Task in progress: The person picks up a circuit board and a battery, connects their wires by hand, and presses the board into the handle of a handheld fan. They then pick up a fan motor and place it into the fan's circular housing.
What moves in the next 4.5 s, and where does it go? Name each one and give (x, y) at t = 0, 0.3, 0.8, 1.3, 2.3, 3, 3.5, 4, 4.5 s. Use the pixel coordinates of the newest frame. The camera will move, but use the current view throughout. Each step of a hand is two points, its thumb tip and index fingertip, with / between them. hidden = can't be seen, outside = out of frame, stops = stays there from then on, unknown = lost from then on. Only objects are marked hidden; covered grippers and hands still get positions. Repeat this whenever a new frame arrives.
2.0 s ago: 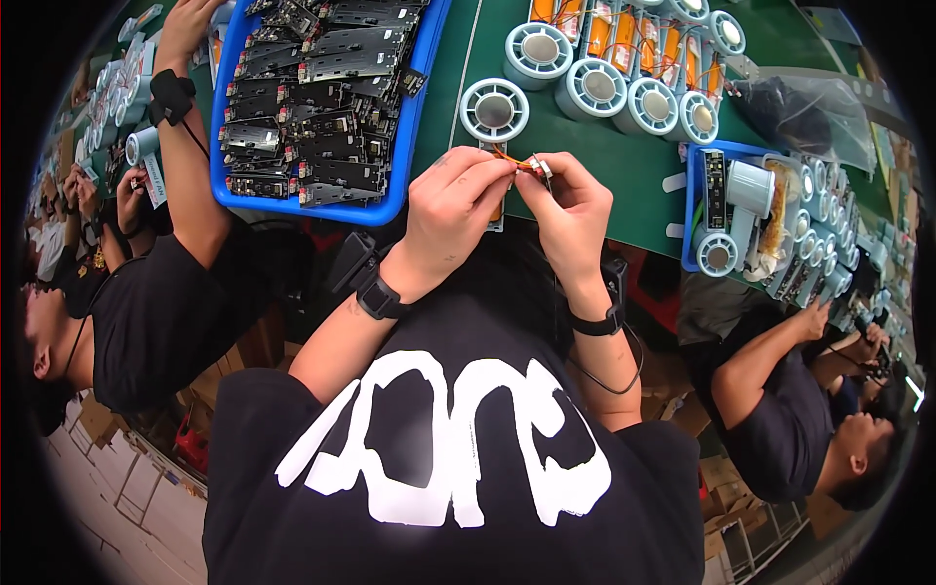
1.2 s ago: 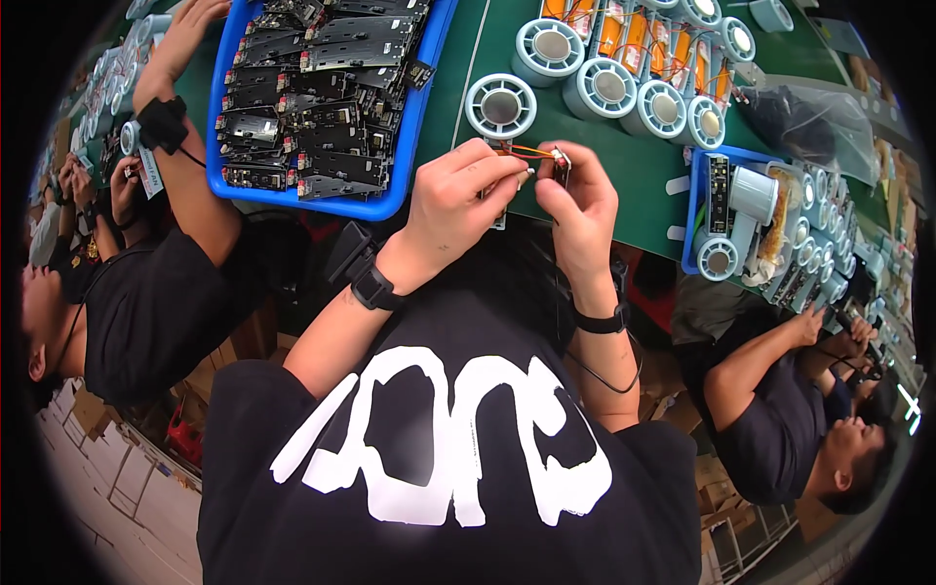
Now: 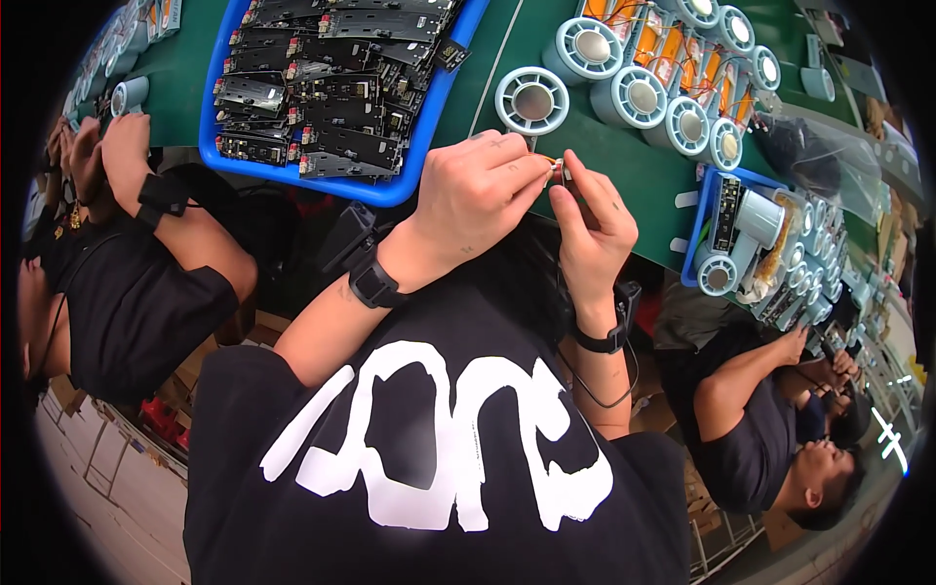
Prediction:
left hand: (539, 172)/(544, 163) (535, 172)/(545, 165) (534, 175)/(544, 165) (535, 176)/(547, 164) (546, 171)/(552, 160) (527, 180)/(535, 169) (530, 173)/(537, 164) (529, 166)/(523, 162) (536, 170)/(549, 152)

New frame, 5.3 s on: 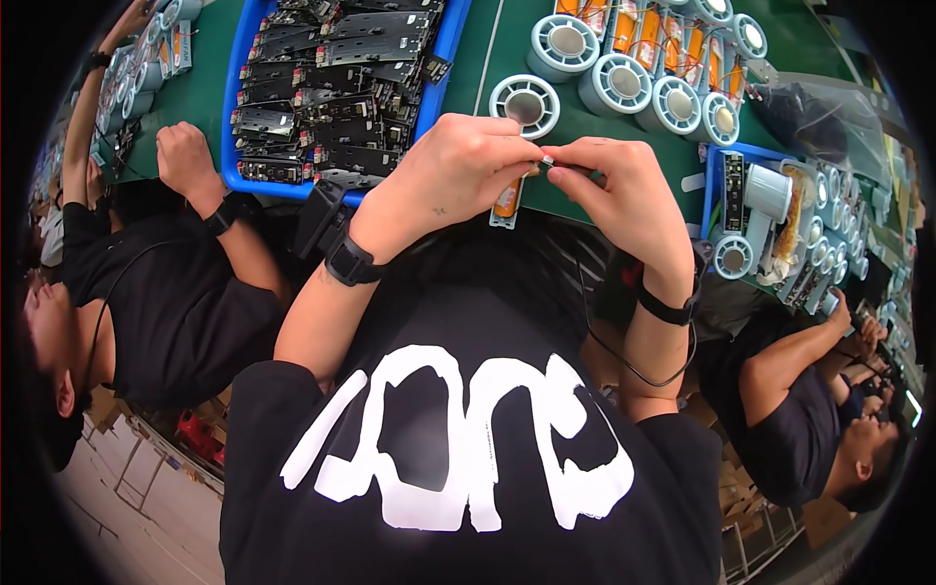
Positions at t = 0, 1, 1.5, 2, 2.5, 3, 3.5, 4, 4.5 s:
left hand: (526, 166)/(539, 152) (530, 181)/(525, 173) (526, 176)/(529, 161) (521, 181)/(535, 155) (516, 182)/(509, 149) (513, 184)/(515, 158) (510, 206)/(518, 163) (494, 210)/(514, 157) (500, 198)/(520, 156)
right hand: (553, 173)/(546, 152) (559, 191)/(544, 158) (553, 182)/(546, 164) (551, 184)/(546, 167) (552, 173)/(540, 166) (541, 187)/(542, 172) (543, 184)/(548, 162) stops

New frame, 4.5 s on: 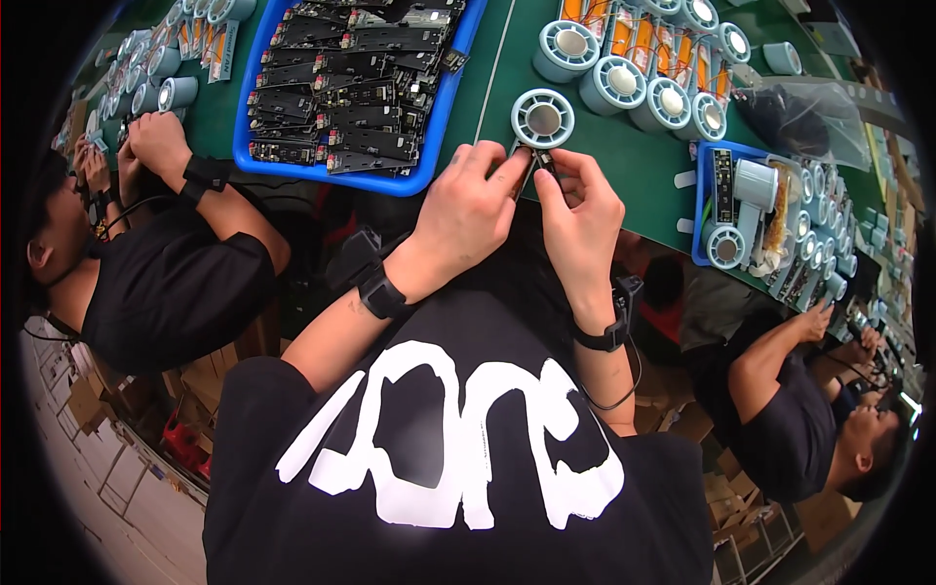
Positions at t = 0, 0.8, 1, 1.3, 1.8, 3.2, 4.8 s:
left hand: (503, 191)/(523, 150) (508, 192)/(513, 161) (511, 195)/(523, 160) (507, 195)/(523, 162) (501, 196)/(520, 170) (544, 183)/(556, 175) (445, 213)/(464, 216)

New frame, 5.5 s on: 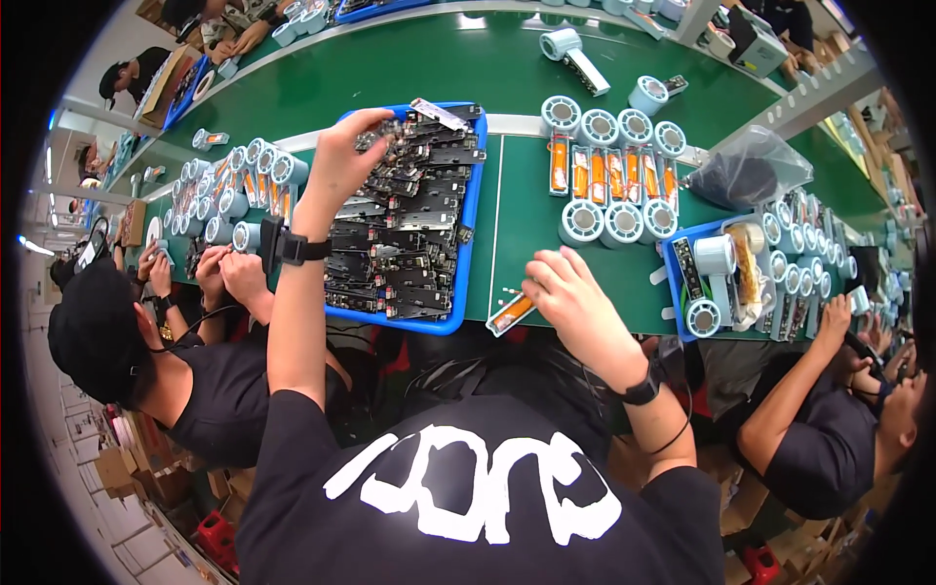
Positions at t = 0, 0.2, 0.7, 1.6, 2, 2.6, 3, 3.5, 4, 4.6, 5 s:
left hand: (389, 141)/(398, 116) (377, 172)/(373, 141) (494, 363)/(496, 331) (511, 304)/(518, 281) (493, 280)/(504, 259) (500, 279)/(507, 254) (508, 281)/(513, 259) (513, 278)/(514, 257) (516, 281)/(518, 264) (496, 281)/(510, 260) (490, 281)/(514, 261)
right hand: (557, 301)/(535, 282) (543, 270)/(520, 259) (544, 355)/(540, 336) (515, 280)/(519, 271) (518, 274)/(514, 263) (517, 274)/(517, 267) (523, 273)/(522, 269) (533, 277)/(528, 270) (539, 275)/(525, 267) (538, 275)/(535, 257) (523, 305)/(529, 283)

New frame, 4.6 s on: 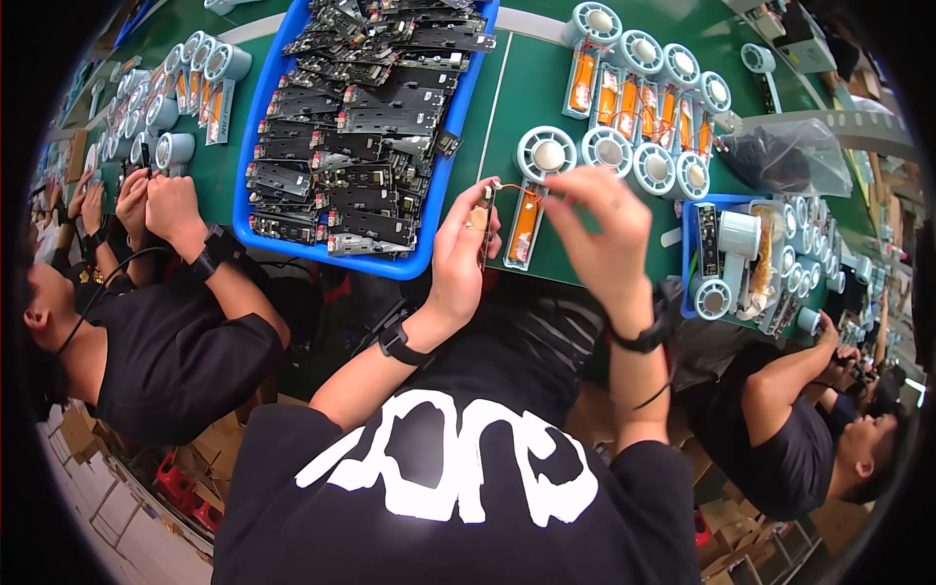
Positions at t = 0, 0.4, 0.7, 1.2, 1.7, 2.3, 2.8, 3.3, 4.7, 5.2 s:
left hand: (476, 209)/(496, 184) (471, 210)/(505, 186) (511, 219)/(514, 186) (531, 213)/(524, 193) (530, 218)/(527, 198) (530, 223)/(530, 190) (497, 231)/(529, 188) (514, 208)/(532, 185) (542, 220)/(553, 192) (547, 226)/(568, 186)
right hand: (537, 210)/(540, 187) (509, 245)/(523, 219) (543, 244)/(553, 205) (532, 285)/(530, 229) (531, 293)/(530, 232) (559, 255)/(546, 219) (563, 264)/(540, 237) (563, 255)/(565, 228) (585, 222)/(577, 195) (553, 227)/(578, 195)

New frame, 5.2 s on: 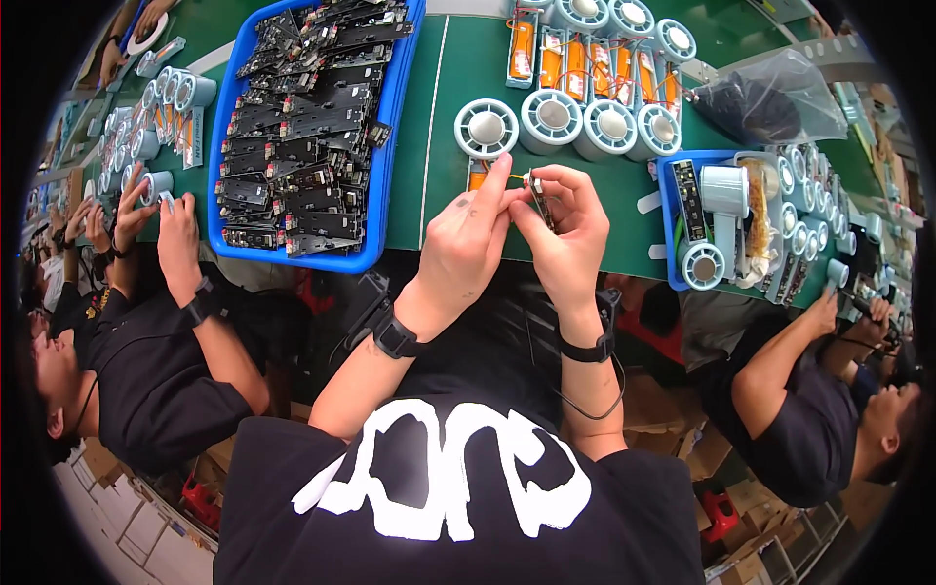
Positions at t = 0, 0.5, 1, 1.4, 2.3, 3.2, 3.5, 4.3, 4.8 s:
left hand: (504, 204)/(515, 158) (503, 207)/(507, 195) (502, 195)/(506, 186) (500, 188)/(505, 180) (500, 192)/(502, 188) (503, 191)/(511, 178) (500, 191)/(504, 172) (555, 305)/(557, 296) (587, 404)/(606, 385)
right hand: (512, 205)/(534, 168) (528, 203)/(536, 168) (533, 211)/(535, 177) (534, 203)/(541, 167) (522, 213)/(528, 182) (526, 212)/(520, 178) (527, 208)/(518, 177) (347, 408)/(314, 372) (386, 475)/(379, 444)

